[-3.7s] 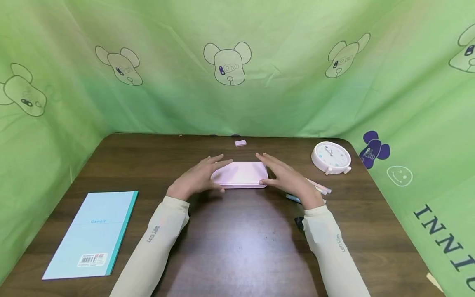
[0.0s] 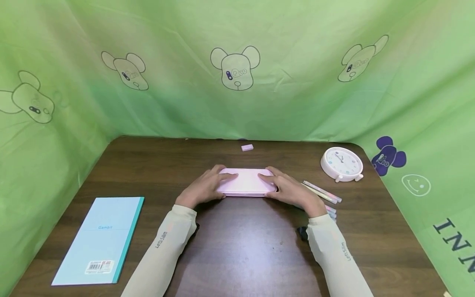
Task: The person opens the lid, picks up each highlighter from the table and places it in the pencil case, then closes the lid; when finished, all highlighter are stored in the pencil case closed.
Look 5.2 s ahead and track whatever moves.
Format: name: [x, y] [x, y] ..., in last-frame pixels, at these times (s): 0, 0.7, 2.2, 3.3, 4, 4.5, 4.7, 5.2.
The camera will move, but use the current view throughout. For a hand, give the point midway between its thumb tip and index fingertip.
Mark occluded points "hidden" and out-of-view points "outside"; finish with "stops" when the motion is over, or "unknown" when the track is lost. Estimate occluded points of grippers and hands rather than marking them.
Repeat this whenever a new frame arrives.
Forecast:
left hand: [233, 186] [233, 186] [226, 182] [224, 173] stops
right hand: [266, 185] [268, 184] [272, 170] [278, 154] [332, 185] [341, 196] stops

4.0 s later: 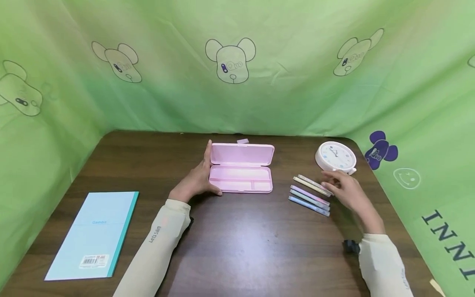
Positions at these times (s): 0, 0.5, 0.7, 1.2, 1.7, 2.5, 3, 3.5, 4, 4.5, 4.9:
pink and grey highlighter: [314, 183] [314, 183] [314, 183] [315, 184] [313, 178] [250, 174] [230, 173] stops
right hand: [327, 179] [335, 190] [335, 190] [335, 192] [331, 187] [269, 175] [248, 175] [250, 172] [304, 180] [329, 193] [329, 194]

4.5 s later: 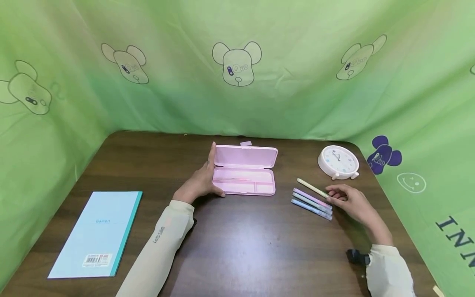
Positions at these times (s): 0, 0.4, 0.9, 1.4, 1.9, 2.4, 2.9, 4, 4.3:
yellow highlighter: [315, 189] [315, 187] [314, 185] [288, 179] [247, 173] [233, 174] stops
right hand: [333, 196] [333, 197] [333, 195] [305, 185] [266, 177] [249, 174] [267, 174] [333, 204] [333, 205]

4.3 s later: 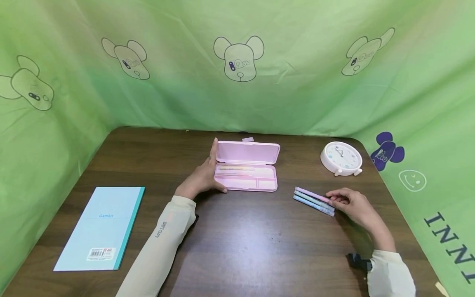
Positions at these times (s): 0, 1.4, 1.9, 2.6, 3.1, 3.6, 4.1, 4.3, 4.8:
purple and pink highlighter: [313, 195] [258, 171] [236, 169] stops
right hand: [334, 202] [276, 174] [257, 172] [292, 180] [334, 199] [334, 206] [334, 207] [334, 205] [333, 198]

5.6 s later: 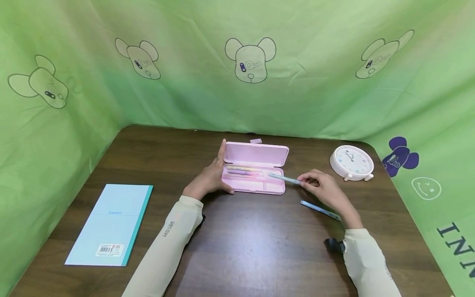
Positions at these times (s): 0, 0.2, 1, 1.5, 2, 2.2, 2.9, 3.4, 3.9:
green highlighter: [286, 179] [278, 176] [246, 170] [245, 174] stops
blue highlighter: [321, 210] [321, 210] [321, 210] [321, 210] [321, 210] [321, 210] [322, 212] [319, 206] [288, 178]
right hand: [304, 183] [296, 181] [267, 174] [279, 172] [320, 191] [335, 204] [341, 217] [338, 212] [306, 183]

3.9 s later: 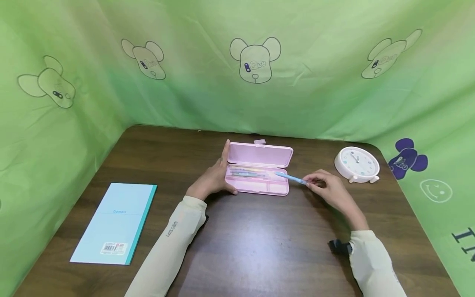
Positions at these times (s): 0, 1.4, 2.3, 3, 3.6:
blue highlighter: [292, 178] [248, 173] [248, 173] hidden hidden
left hand: [236, 166] [236, 166] [237, 172] [238, 179] [240, 179]
right hand: [310, 184] [284, 168] [293, 158] [288, 179] [288, 181]

